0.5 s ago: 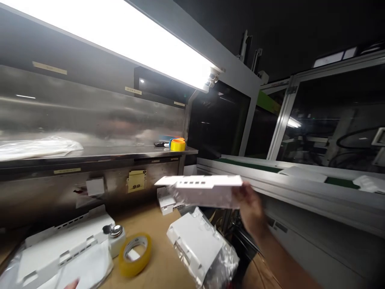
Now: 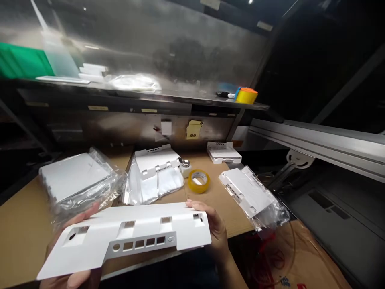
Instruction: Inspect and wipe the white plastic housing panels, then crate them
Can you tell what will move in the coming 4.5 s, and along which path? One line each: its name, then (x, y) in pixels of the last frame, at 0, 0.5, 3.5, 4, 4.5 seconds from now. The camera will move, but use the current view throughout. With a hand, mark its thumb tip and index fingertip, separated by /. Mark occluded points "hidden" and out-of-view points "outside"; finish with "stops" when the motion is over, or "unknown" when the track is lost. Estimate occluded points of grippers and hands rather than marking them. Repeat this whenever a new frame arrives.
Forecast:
white plastic housing panel: (132, 233) (149, 238) hidden hidden (148, 235)
small white wiping cloth: (198, 181) (198, 181) (167, 222) (169, 222) (167, 233)
right hand: (195, 222)/(195, 208) (196, 224)/(196, 210) (170, 225)/(167, 224) (174, 224)/(171, 223) (171, 238)/(167, 236)

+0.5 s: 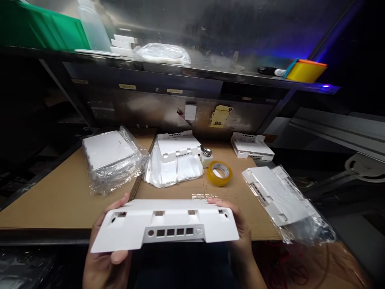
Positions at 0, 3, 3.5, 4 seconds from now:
small white wiping cloth: (219, 172) (187, 213) (190, 213) (187, 225)
right hand: (216, 219)/(218, 206) (189, 215)/(187, 213) (194, 215)/(191, 214) (190, 229)/(186, 227)

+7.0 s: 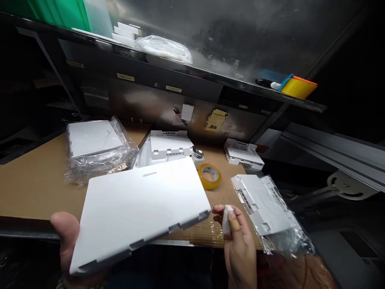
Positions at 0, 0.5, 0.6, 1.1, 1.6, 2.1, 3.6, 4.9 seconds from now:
white plastic housing panel: (141, 209) (157, 225) (158, 225) (158, 216) (173, 220) (165, 212) (174, 201) (139, 206)
small white wiping cloth: (227, 218) (221, 207) (221, 206) (239, 208) (230, 209) (181, 218) (206, 212) (207, 205)
left hand: (71, 212)/(112, 195) (59, 232)/(115, 213) (59, 236)/(110, 215) (143, 224)/(145, 218) (144, 233)/(153, 234) (149, 239)/(167, 227) (94, 188)/(136, 173) (94, 195)/(113, 186)
right hand: (230, 212)/(222, 208) (222, 206)/(216, 202) (222, 206)/(216, 203) (242, 204)/(239, 200) (235, 205)/(226, 202) (187, 224)/(184, 224) (208, 216)/(206, 208) (215, 208)/(212, 202)

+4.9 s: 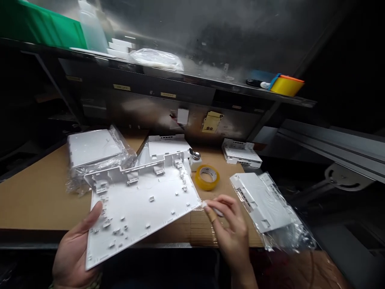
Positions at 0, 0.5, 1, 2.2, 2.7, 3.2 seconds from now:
white plastic housing panel: (140, 210) (147, 220) (156, 230) hidden hidden (201, 229)
small white wiping cloth: (205, 206) (213, 194) (216, 182) (206, 174) (210, 178) (210, 178)
right hand: (212, 208)/(209, 202) (217, 196)/(214, 191) (218, 187)/(216, 183) (207, 172)/(209, 169) (324, 272)/(328, 269) unknown

